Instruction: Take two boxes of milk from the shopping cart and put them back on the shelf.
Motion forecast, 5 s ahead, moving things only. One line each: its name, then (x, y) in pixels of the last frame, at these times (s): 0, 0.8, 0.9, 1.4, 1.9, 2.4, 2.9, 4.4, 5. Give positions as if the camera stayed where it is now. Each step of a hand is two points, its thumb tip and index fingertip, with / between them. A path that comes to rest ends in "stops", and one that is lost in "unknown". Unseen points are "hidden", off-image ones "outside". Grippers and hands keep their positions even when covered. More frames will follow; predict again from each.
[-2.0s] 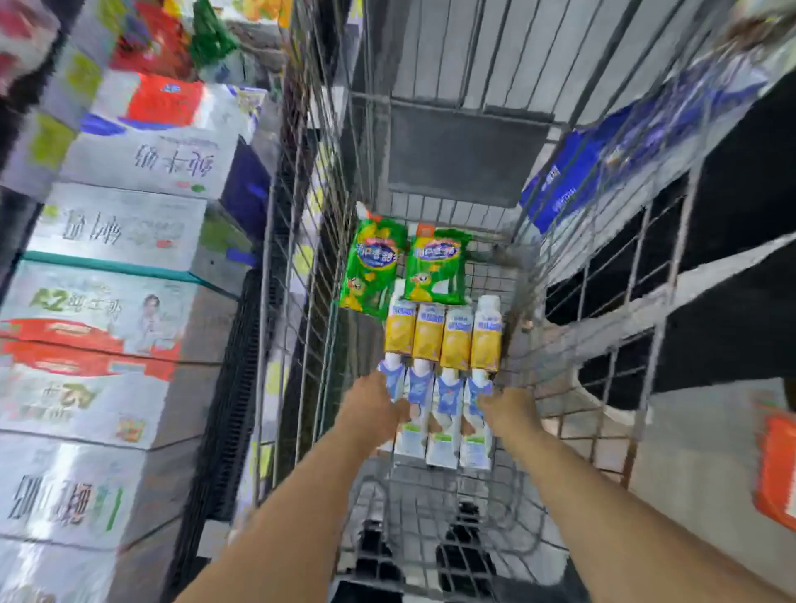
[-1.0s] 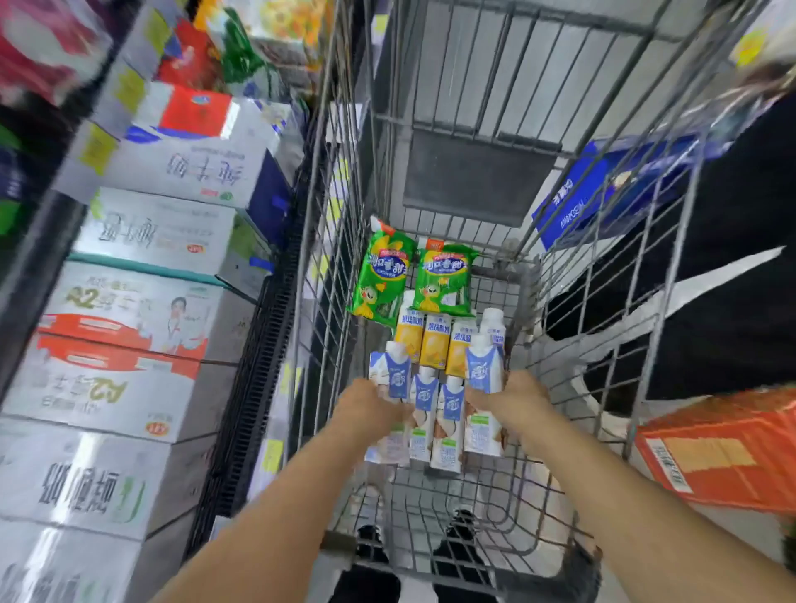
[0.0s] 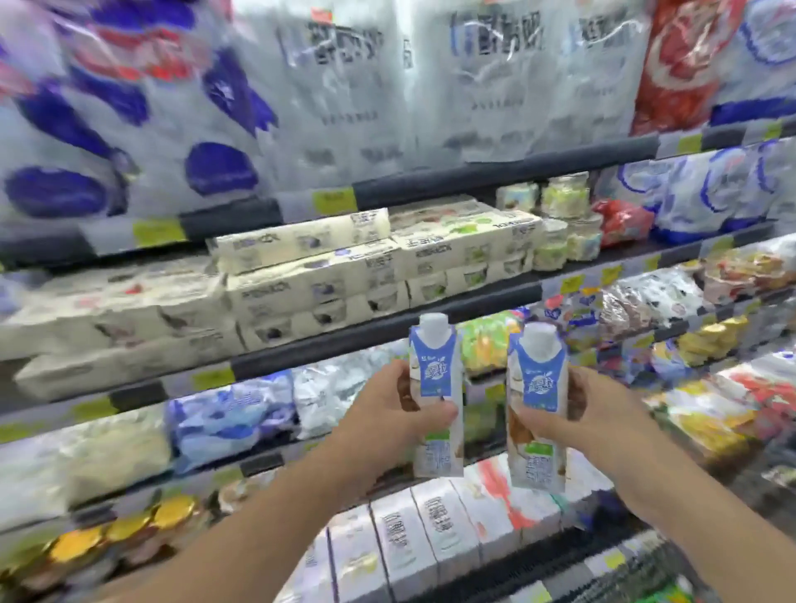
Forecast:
blue and white milk carton: (437, 395) outside outside outside outside outside outside hidden hidden
blue and white milk carton: (537, 408) outside outside outside (5, 336) outside (2, 333) hidden hidden
left hand: (451, 418)/(442, 388) outside outside outside outside outside outside (560, 599)/(574, 502) outside
right hand: (514, 413)/(523, 387) outside outside outside outside/(18, 319) outside/(17, 317) outside/(17, 315) outside outside

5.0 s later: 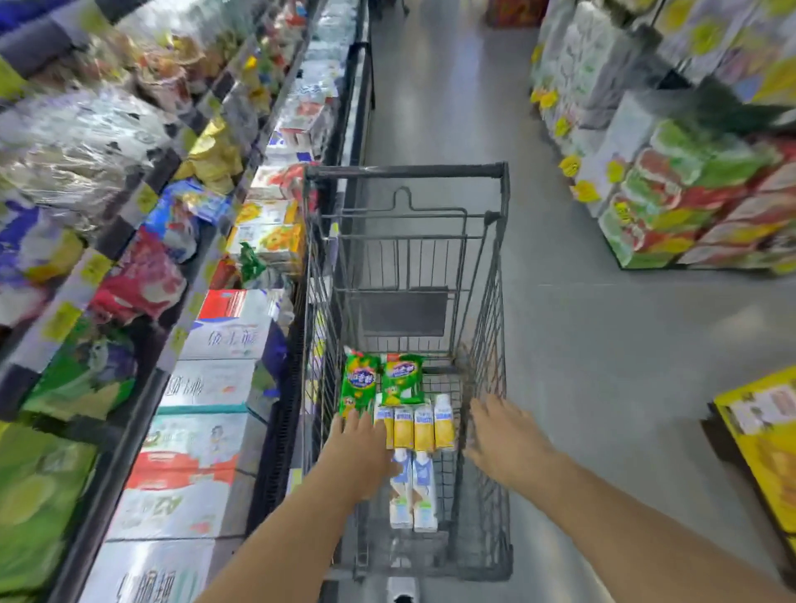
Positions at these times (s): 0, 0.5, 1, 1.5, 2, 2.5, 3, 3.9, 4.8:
blue and white milk carton: (400, 490) (400, 490) (403, 491) (391, 431) (279, 318) hidden hidden hidden hidden
blue and white milk carton: (424, 492) (424, 492) (427, 495) (417, 428) (354, 266) hidden hidden hidden hidden
left hand: (398, 462)/(376, 418) (409, 476)/(392, 459) (410, 482)/(390, 466) (401, 423)/(384, 409) (300, 310)/(259, 282) unknown
right hand: (464, 442)/(478, 405) (437, 461)/(442, 460) (413, 480)/(428, 477) (405, 422)/(416, 402) (333, 276)/(333, 228) unknown

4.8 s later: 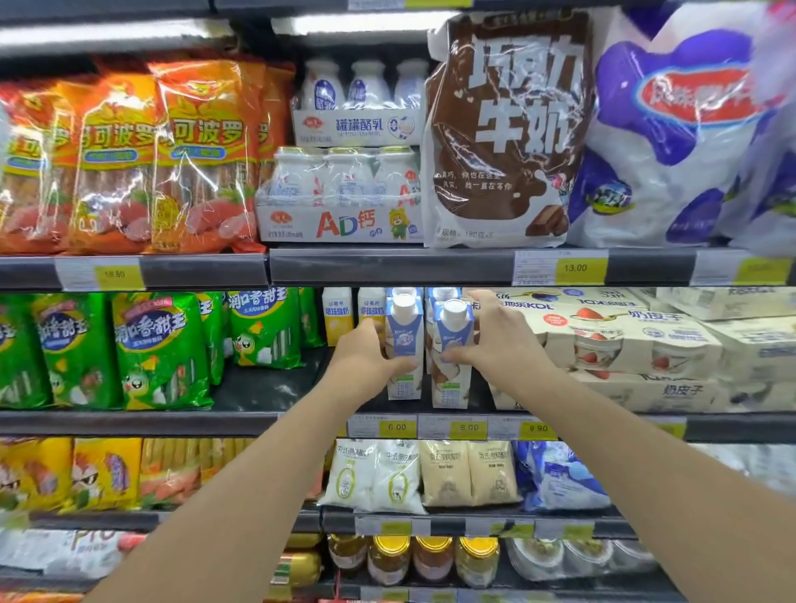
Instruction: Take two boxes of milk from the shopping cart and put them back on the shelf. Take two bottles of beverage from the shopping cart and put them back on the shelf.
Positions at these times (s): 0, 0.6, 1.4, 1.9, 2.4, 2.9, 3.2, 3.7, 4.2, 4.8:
left hand: (418, 360)/(389, 336) (547, 476)/(525, 390) outside outside outside outside outside outside outside outside
right hand: (440, 356)/(465, 311) (583, 451)/(615, 393) outside unknown

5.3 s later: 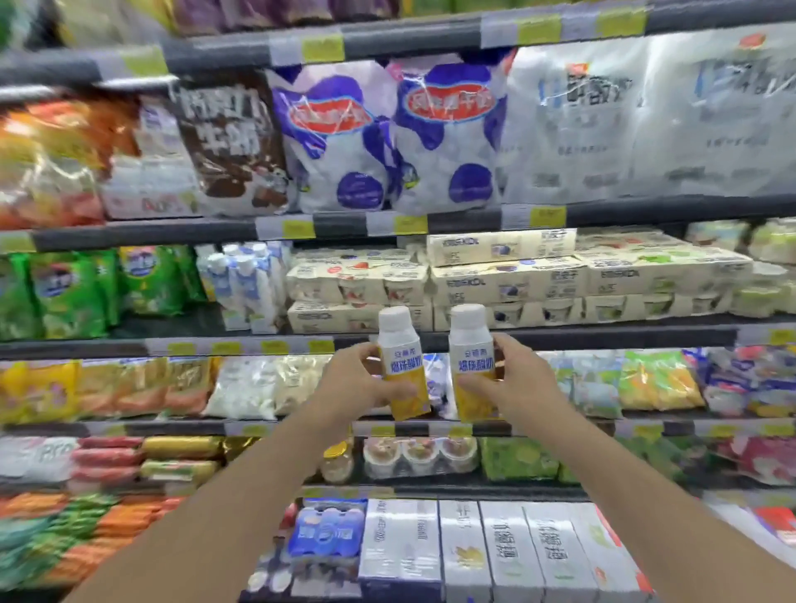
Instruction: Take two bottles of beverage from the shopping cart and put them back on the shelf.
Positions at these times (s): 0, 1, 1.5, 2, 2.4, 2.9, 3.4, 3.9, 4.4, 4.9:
yellow and white yogurt drink bottle: (403, 363) (134, 307) (178, 283) (191, 283) (188, 282) (189, 282) (189, 282) (186, 282) (169, 282) hidden
yellow and white yogurt drink bottle: (473, 363) (180, 311) (192, 295) (214, 284) (219, 283) (213, 282) (218, 282) stops
left hand: (407, 393)/(389, 361) (154, 329)/(147, 311) (193, 301)/(186, 287) (194, 295)/(194, 284) (197, 295)/(193, 285) (199, 297)/(196, 285) (202, 296)/(196, 285) (196, 300)/(195, 286) (171, 344)/(179, 315) (362, 423)/(377, 368)
right hand: (444, 376)/(454, 348) (167, 321)/(177, 303) (190, 308)/(193, 286) (205, 300)/(218, 279) (205, 298)/(227, 292) (186, 306)/(221, 296) (191, 307)/(232, 290) (188, 313)/(229, 296) (177, 341)/(211, 324) (402, 448)/(463, 403)

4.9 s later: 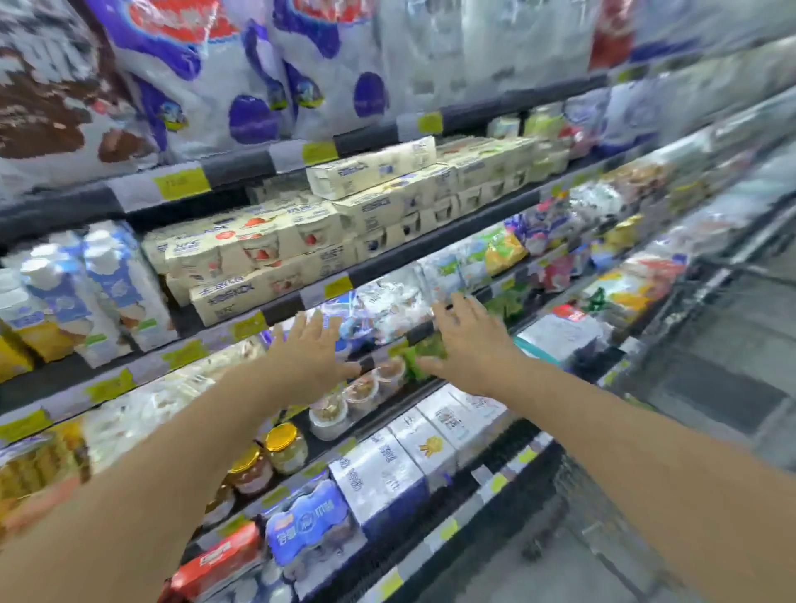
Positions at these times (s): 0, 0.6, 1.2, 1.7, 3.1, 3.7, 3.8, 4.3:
yellow and white yogurt drink bottle: hidden (660, 469) (660, 469) (660, 469) (677, 397) (659, 246) (635, 239) (443, 276)
yellow and white yogurt drink bottle: hidden (680, 485) (680, 485) (680, 485) (721, 409) (704, 236) (676, 233) (499, 258)
left hand: (358, 360)/(335, 311) (607, 328)/(599, 290) (713, 385)/(709, 358) (680, 445)/(659, 432) (688, 400)/(671, 406) (658, 255)/(655, 251) (638, 247)/(632, 244) (439, 286)/(417, 294)
right hand: (415, 352)/(438, 294) (665, 343)/(701, 314) (754, 401)/(787, 388) (713, 457)/(723, 461) (704, 409)/(716, 415) (684, 251)/(689, 236) (660, 246)/(659, 232) (483, 282)/(477, 265)

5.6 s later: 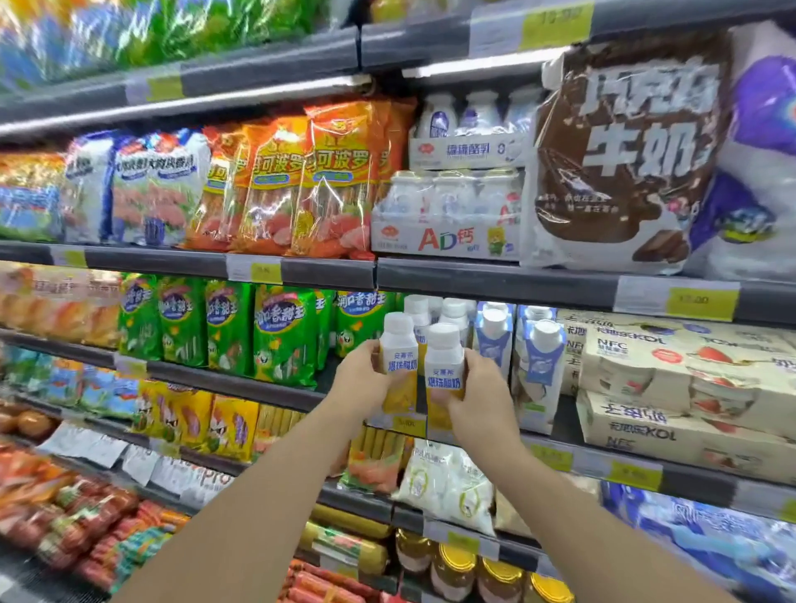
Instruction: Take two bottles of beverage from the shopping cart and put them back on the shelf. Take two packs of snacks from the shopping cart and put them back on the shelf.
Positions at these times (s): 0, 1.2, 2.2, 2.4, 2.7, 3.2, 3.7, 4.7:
left hand: (410, 372)/(393, 349) (406, 370)/(398, 350) (395, 376)/(379, 347) (410, 404)/(411, 375) (558, 518)/(569, 436) outside unknown
right hand: (431, 391)/(442, 362) (418, 380)/(455, 392) (423, 387)/(455, 413) (473, 402)/(509, 418) (622, 509)/(689, 499) outside unknown

